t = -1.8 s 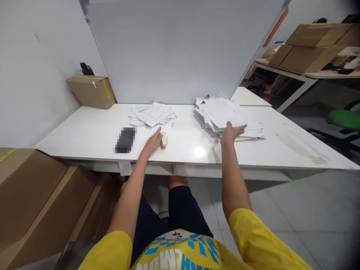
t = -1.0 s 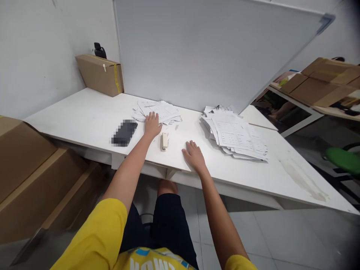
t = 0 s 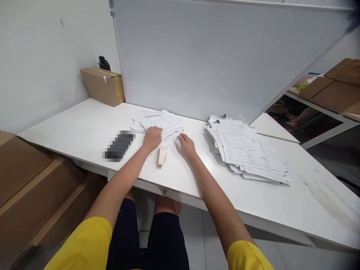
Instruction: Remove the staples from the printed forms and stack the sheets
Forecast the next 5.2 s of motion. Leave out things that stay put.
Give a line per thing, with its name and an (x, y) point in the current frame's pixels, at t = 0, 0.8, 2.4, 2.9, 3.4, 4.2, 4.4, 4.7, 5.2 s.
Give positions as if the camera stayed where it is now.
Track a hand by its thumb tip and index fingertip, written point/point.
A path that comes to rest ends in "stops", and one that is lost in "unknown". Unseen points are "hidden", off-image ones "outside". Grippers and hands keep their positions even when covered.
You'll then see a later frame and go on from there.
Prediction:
printed forms with four tables: (167, 124) (181, 130) (179, 130) (180, 132) (186, 130) (184, 131) (182, 130) (176, 129) (174, 126)
left hand: (158, 135)/(162, 132) (166, 138)/(171, 136) (166, 135)/(169, 137) (165, 136)/(169, 135) (164, 137)/(167, 131) (167, 133)/(166, 137) (161, 133)/(165, 134) (158, 130)/(158, 125) (159, 128)/(159, 121)
right hand: (179, 136)/(178, 134) (193, 133)/(193, 130) (197, 136)/(200, 131) (196, 137)/(199, 134) (202, 139)/(209, 131) (197, 139)/(201, 133) (194, 140)/(199, 131) (191, 140)/(195, 130) (184, 139)/(188, 128)

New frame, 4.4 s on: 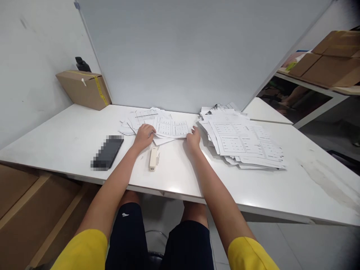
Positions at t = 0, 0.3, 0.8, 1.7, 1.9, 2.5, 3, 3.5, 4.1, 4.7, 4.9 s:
printed forms with four tables: (172, 128) (166, 127) (164, 125) (164, 129) (163, 130) (167, 124) (174, 124) (179, 195) (180, 191) stops
left hand: (151, 134)/(156, 135) (148, 131)/(147, 125) (148, 128)/(148, 122) (146, 129)/(147, 126) (148, 129)/(148, 128) (149, 128)/(147, 129) (149, 124)/(149, 129) (162, 153)/(165, 153) stops
right hand: (187, 136)/(191, 126) (183, 137)/(187, 126) (177, 136)/(180, 124) (180, 131)/(180, 124) (179, 132)/(177, 128) (183, 130)/(183, 129) (189, 134)/(189, 131) (199, 202)/(197, 187) (201, 201)/(200, 185) stops

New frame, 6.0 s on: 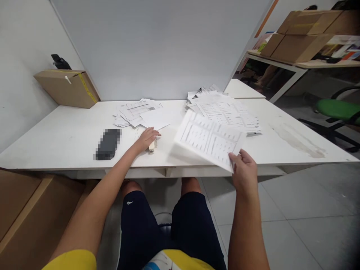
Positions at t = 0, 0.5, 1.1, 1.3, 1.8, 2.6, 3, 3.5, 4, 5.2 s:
printed forms with four tables: (209, 140) (230, 114) stops
printed forms with QR code and dark stripe: (139, 111) (139, 111) (139, 111) (147, 115) (153, 109) (165, 110) (163, 95) (157, 106) (160, 106) (159, 109)
left hand: (157, 135)/(161, 137) (153, 135)/(158, 138) (140, 127)/(142, 118) (139, 119)/(133, 112) (138, 112)/(141, 116) (164, 127)/(165, 122) (153, 111)/(158, 112) (145, 111)/(144, 110) (149, 113)/(147, 112) (146, 111)/(142, 117)
right hand: (228, 153)/(230, 149) (224, 124)/(241, 121) (165, 135)/(164, 125) (157, 131)/(161, 119) (167, 117)/(165, 117) (164, 116)/(164, 114) (170, 110)/(170, 103) (181, 108)/(181, 105) (175, 111)/(175, 110) (174, 114)/(172, 112)

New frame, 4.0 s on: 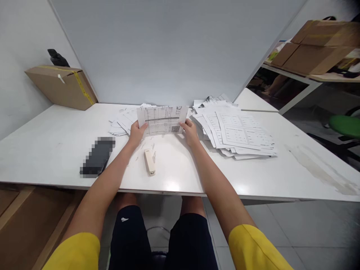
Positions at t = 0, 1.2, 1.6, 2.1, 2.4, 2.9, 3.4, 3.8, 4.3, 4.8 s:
left hand: (149, 123)/(148, 120) (146, 120)/(141, 126) (145, 120)/(140, 127) (146, 120)/(141, 126) (146, 120)/(141, 126) (145, 120)/(140, 126) (146, 119)/(140, 125) (147, 119)/(139, 126) (148, 119)/(144, 120) (151, 122)/(148, 121)

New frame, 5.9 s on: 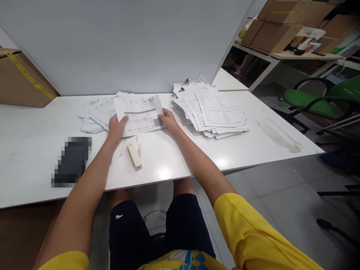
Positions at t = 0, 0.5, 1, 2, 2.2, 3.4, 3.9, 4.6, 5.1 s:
cream stapler: (134, 156) (134, 156) (137, 158) (136, 163) stops
printed forms with QR code and dark stripe: (139, 114) (166, 121) (168, 193) (167, 182) (166, 181) (200, 165) (210, 163) (208, 166) (205, 166)
left hand: (129, 115)/(126, 115) (116, 110)/(123, 118) (135, 147)/(140, 148) (140, 160)/(145, 158) (140, 161)/(146, 158) (138, 161)/(145, 155) stops
right hand: (158, 116)/(156, 114) (183, 135)/(182, 131) (190, 195)/(186, 180) (190, 188)/(186, 169) (190, 186)/(186, 168) (219, 184)/(218, 173) (229, 185)/(226, 173) (227, 186)/(224, 175) (224, 186)/(221, 175)

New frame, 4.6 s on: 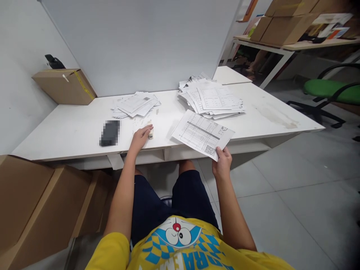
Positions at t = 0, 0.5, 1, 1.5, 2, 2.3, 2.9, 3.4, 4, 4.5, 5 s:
printed forms with QR code and dark stripe: (203, 134) (200, 135) (204, 133) (228, 115) (211, 97) (212, 103) stops
printed forms with QR code: (138, 103) (138, 103) (138, 103) (138, 103) (138, 103) (138, 103) (153, 106) (152, 103) (152, 100) (151, 103) (149, 106)
left hand: (150, 129)/(154, 128) (150, 129)/(154, 128) (150, 129)/(154, 128) (150, 129)/(154, 128) (144, 130)/(140, 115) (135, 115)/(127, 109) (141, 117)/(145, 116) (141, 116)/(137, 110) (142, 113)/(146, 115) (146, 111)/(147, 111) (139, 109)/(127, 104)
right hand: (216, 146)/(216, 141) (214, 147)/(214, 142) (217, 146)/(216, 141) (231, 134)/(237, 128) (218, 104)/(218, 105) (214, 107)/(218, 104) (172, 117)/(170, 110) (167, 109)/(165, 112) (169, 106)/(164, 104) (166, 112)/(159, 110) (159, 115)/(152, 112)

